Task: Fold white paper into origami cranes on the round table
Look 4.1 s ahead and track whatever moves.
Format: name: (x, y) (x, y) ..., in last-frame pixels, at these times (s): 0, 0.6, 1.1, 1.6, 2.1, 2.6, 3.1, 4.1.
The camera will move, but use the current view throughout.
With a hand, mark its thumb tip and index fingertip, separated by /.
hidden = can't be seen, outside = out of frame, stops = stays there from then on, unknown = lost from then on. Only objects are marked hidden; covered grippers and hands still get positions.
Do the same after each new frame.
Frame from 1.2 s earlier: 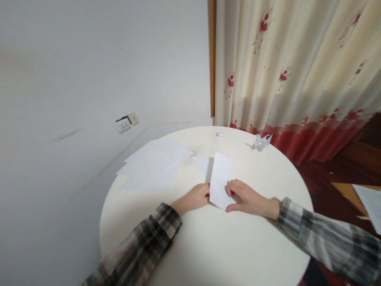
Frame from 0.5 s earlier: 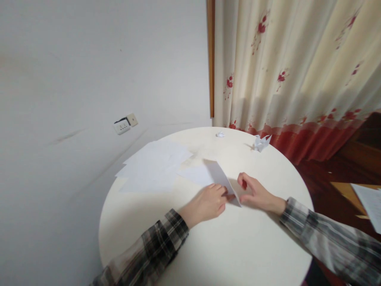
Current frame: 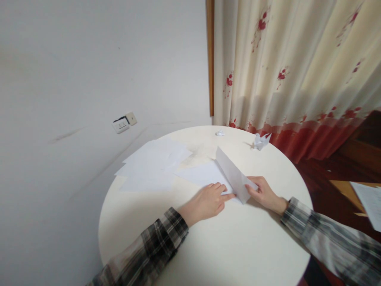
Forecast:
left hand: (224, 203)/(236, 197) (227, 206)/(239, 196) (227, 206)/(239, 198) (226, 206)/(238, 199) (226, 205)/(231, 206) (225, 207)/(231, 205) (226, 206)/(232, 206) (226, 205)/(233, 191)
right hand: (244, 185)/(250, 193) (244, 183)/(250, 190) (241, 183)/(247, 192) (238, 188)/(244, 198) (238, 193)/(236, 196) (240, 202)/(232, 188) (243, 211)/(231, 183) (244, 189)/(246, 193)

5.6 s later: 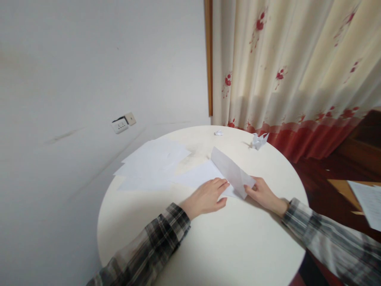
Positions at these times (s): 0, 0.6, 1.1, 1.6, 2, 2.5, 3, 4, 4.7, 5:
white paper sheet with triangular fold: (217, 172) (216, 172) (216, 175) (220, 176) (219, 170) (218, 171) (217, 171) (215, 172) (217, 179) (216, 181)
left hand: (226, 200)/(232, 186) (227, 199)/(232, 186) (226, 199)/(233, 191) (226, 197)/(231, 193) (226, 195)/(233, 184) (225, 195)/(231, 184) (225, 195)/(229, 182) (225, 195)/(229, 183) (215, 189)/(220, 191) (213, 179)/(220, 177)
right hand: (244, 186)/(245, 191) (237, 201)/(232, 183) (236, 212)/(230, 185) (242, 199)/(235, 184) (244, 183)/(246, 189) (244, 185)/(243, 187) (244, 186)/(243, 187) (233, 200)/(227, 180) (233, 208)/(227, 187) (233, 213)/(226, 186)

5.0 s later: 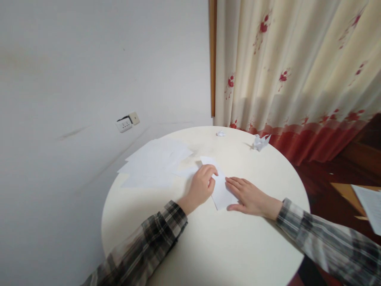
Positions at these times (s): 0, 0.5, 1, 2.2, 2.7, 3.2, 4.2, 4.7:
left hand: (211, 178)/(218, 176) (224, 181)/(224, 170) (226, 173)/(217, 162) (231, 191)/(232, 179) (229, 190)/(224, 176) (226, 174)/(218, 164) (219, 168)/(216, 161) (222, 170)/(215, 161)
right hand: (229, 212)/(224, 185) (229, 211)/(224, 184) (230, 212)/(223, 186) (245, 221)/(231, 194) (242, 224)/(230, 197) unknown

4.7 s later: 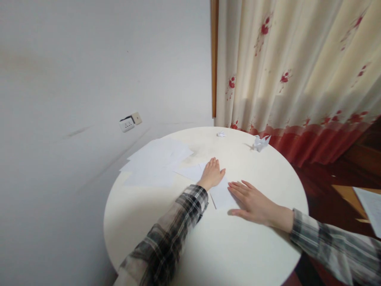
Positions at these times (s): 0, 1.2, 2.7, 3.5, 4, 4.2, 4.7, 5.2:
white paper sheet with triangular fold: (213, 183) (225, 171) (226, 182) (226, 187) (227, 188) (226, 188) (216, 192) (212, 194)
left hand: (224, 169)/(217, 160) (223, 192)/(226, 184) (220, 191)/(226, 185) (221, 195)/(227, 183) (222, 197)/(227, 190) (223, 198)/(227, 192) (212, 197)/(214, 201) (221, 202)/(224, 188)
right hand: (230, 213)/(227, 188) (251, 176)/(252, 176) (250, 189)/(256, 195) (251, 193)/(258, 200) (247, 192)/(237, 194) (237, 203)/(229, 192) (231, 206)/(223, 192) (227, 203)/(221, 196)

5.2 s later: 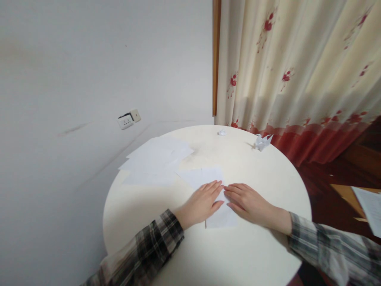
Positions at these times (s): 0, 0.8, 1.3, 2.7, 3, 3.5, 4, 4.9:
white paper sheet with triangular fold: (214, 193) (210, 184) (209, 183) (208, 182) (208, 182) (208, 182) (208, 183) (212, 182)
left hand: (223, 202)/(226, 188) (221, 193)/(224, 180) unknown
right hand: (230, 203)/(223, 195) (230, 190)/(225, 187) (230, 191)/(224, 187) (240, 207)/(231, 202) (243, 210)/(232, 205) (245, 214)/(233, 207) (248, 218)/(236, 213) (236, 198)/(236, 199)

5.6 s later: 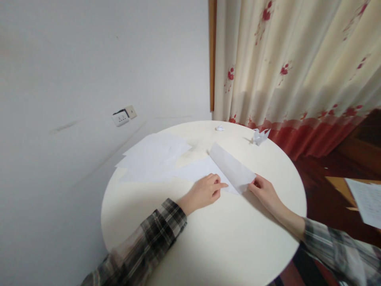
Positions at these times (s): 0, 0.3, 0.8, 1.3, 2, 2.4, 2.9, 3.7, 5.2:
white paper sheet with triangular fold: (219, 168) (219, 168) (219, 169) (219, 170) (214, 176) (216, 176) (211, 212) (206, 185) (207, 186)
left hand: (219, 190)/(228, 187) (219, 190)/(231, 187) (218, 190)/(229, 188) (221, 192)/(236, 191) (210, 196)/(219, 199) (212, 192)/(211, 185) (191, 181)/(207, 174) (209, 216)/(216, 190) (194, 212)/(205, 205)
right hand: (249, 185)/(252, 188) (248, 186)/(250, 188) (249, 185)/(250, 187) (249, 185)/(249, 186) (231, 229)/(220, 202) (245, 167)/(241, 161) (235, 200)/(223, 190) (222, 196)/(218, 191) (218, 201)/(217, 195)

